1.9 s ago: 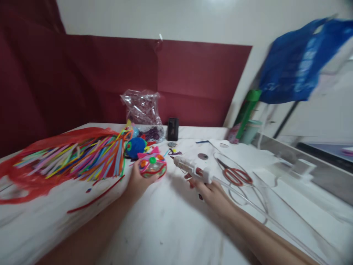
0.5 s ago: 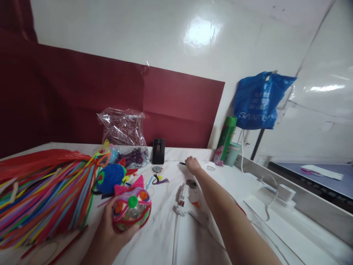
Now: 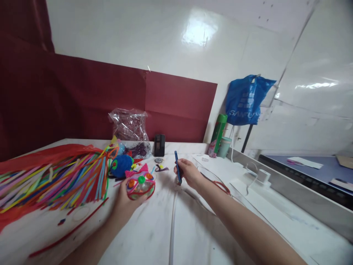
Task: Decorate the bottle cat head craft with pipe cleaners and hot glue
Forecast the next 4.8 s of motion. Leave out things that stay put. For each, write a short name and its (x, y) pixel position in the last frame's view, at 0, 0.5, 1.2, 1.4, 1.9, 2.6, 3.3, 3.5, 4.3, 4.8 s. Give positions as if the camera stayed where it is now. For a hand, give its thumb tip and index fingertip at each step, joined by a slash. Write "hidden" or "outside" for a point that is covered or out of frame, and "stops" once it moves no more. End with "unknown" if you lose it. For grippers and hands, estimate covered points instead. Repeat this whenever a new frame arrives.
pink bottle cat head craft: (140, 184) (141, 186) (147, 191) (148, 192) (149, 191) (150, 192) stops
blue tweezers: (178, 168) (172, 197) (168, 196) (167, 197) (165, 201) stops
left hand: (144, 193)/(131, 178) (146, 195)/(133, 179) (150, 202)/(140, 182) (152, 203)/(141, 182) (153, 204)/(141, 182) (155, 204)/(143, 182) (156, 206)/(144, 182) stops
right hand: (175, 159)/(176, 164) (168, 197)/(166, 191) (170, 202)/(172, 210) (169, 203)/(175, 214) (166, 205)/(172, 218) (166, 207)/(172, 219) (168, 205)/(172, 215) stops

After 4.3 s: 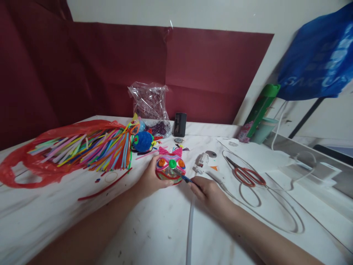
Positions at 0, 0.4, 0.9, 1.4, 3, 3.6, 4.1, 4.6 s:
right hand: (189, 183)/(192, 193) (188, 183)/(191, 193) (187, 184)/(192, 194) (188, 181)/(193, 192) (186, 183)/(187, 189) (184, 183)/(180, 182) (183, 183)/(181, 185) (187, 179)/(188, 183)

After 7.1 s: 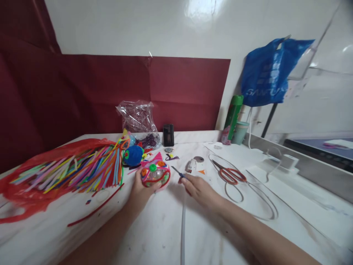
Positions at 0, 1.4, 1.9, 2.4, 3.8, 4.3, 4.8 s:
blue tweezers: (181, 174) (179, 184) (179, 186) (182, 176) (205, 165) stops
right hand: (183, 178)/(184, 185) (180, 189)/(177, 189) (179, 190)/(179, 192) (185, 178)/(184, 183) (195, 179)/(193, 177) (199, 179)/(198, 177) (199, 179)/(198, 176)

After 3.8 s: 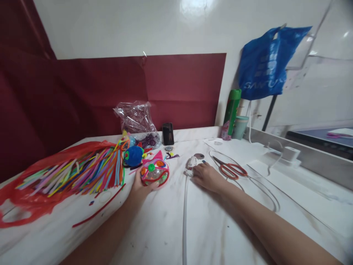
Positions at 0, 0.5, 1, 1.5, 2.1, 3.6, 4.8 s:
pink bottle cat head craft: (154, 172) (154, 173) (155, 173) (160, 177) (168, 177) stops
blue tweezers: (204, 162) (205, 163) (205, 163) (213, 172) stops
left hand: (158, 181)/(146, 166) (157, 180)/(147, 166) (157, 180)/(148, 167) (161, 182)/(154, 168) (158, 180)/(157, 169) (166, 191)/(155, 170) (154, 179)/(147, 168)
right hand: (195, 176)/(194, 174) (199, 176)/(198, 174) (199, 176)/(198, 173) (177, 190)/(176, 170) (177, 188)/(173, 174) (187, 186)/(181, 180) (183, 190)/(180, 177)

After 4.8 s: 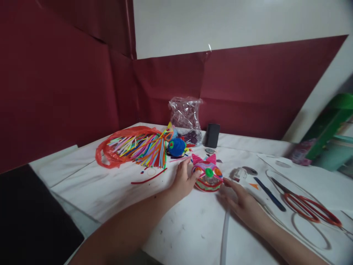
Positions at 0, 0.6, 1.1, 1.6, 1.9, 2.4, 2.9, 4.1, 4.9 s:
pink bottle cat head craft: (207, 176) (206, 170) (202, 165) stops
left hand: (197, 171)/(191, 159) (196, 163)/(196, 158) (153, 163)/(151, 165) (154, 159)/(152, 157) (150, 154)/(149, 158) (141, 153)/(143, 155) (153, 158)/(153, 159) (144, 148)/(142, 152) (136, 149)/(137, 149)
right hand: (225, 194)/(222, 180) (230, 189)/(227, 177) (231, 191)/(225, 178) (231, 191)/(225, 181) (232, 192)/(225, 183) (232, 190)/(226, 183) (233, 190)/(226, 183) (233, 192)/(227, 184) (237, 192)/(233, 187)

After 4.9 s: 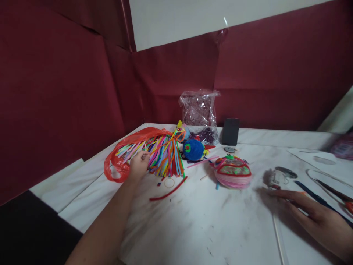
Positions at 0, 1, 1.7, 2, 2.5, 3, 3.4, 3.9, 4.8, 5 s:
pink bottle cat head craft: (233, 172) (233, 172) (233, 172) (233, 172) (233, 172) (229, 169) (238, 180) (232, 177) stops
blue fuzzy ball craft: (194, 150) (194, 150) (194, 150) (194, 150) (194, 150) (194, 150) (194, 150) (194, 150) (194, 150) (194, 143)
left hand: (148, 156)/(150, 155) (147, 158)/(150, 157) (160, 159)/(161, 155) (173, 172)/(173, 169) (172, 172)/(171, 170) (171, 171)/(170, 168) (172, 170)/(171, 168) (172, 169)/(170, 167) (191, 168)/(194, 167) (191, 157)/(194, 153)
right hand: (285, 204)/(275, 195) (283, 198)/(273, 192) (283, 202)/(273, 196) (282, 200)/(271, 195) (282, 200)/(270, 195) (243, 181)/(239, 160) (249, 191)/(250, 175) (249, 191)/(247, 179) (256, 191)/(250, 184) (256, 190)/(250, 183)

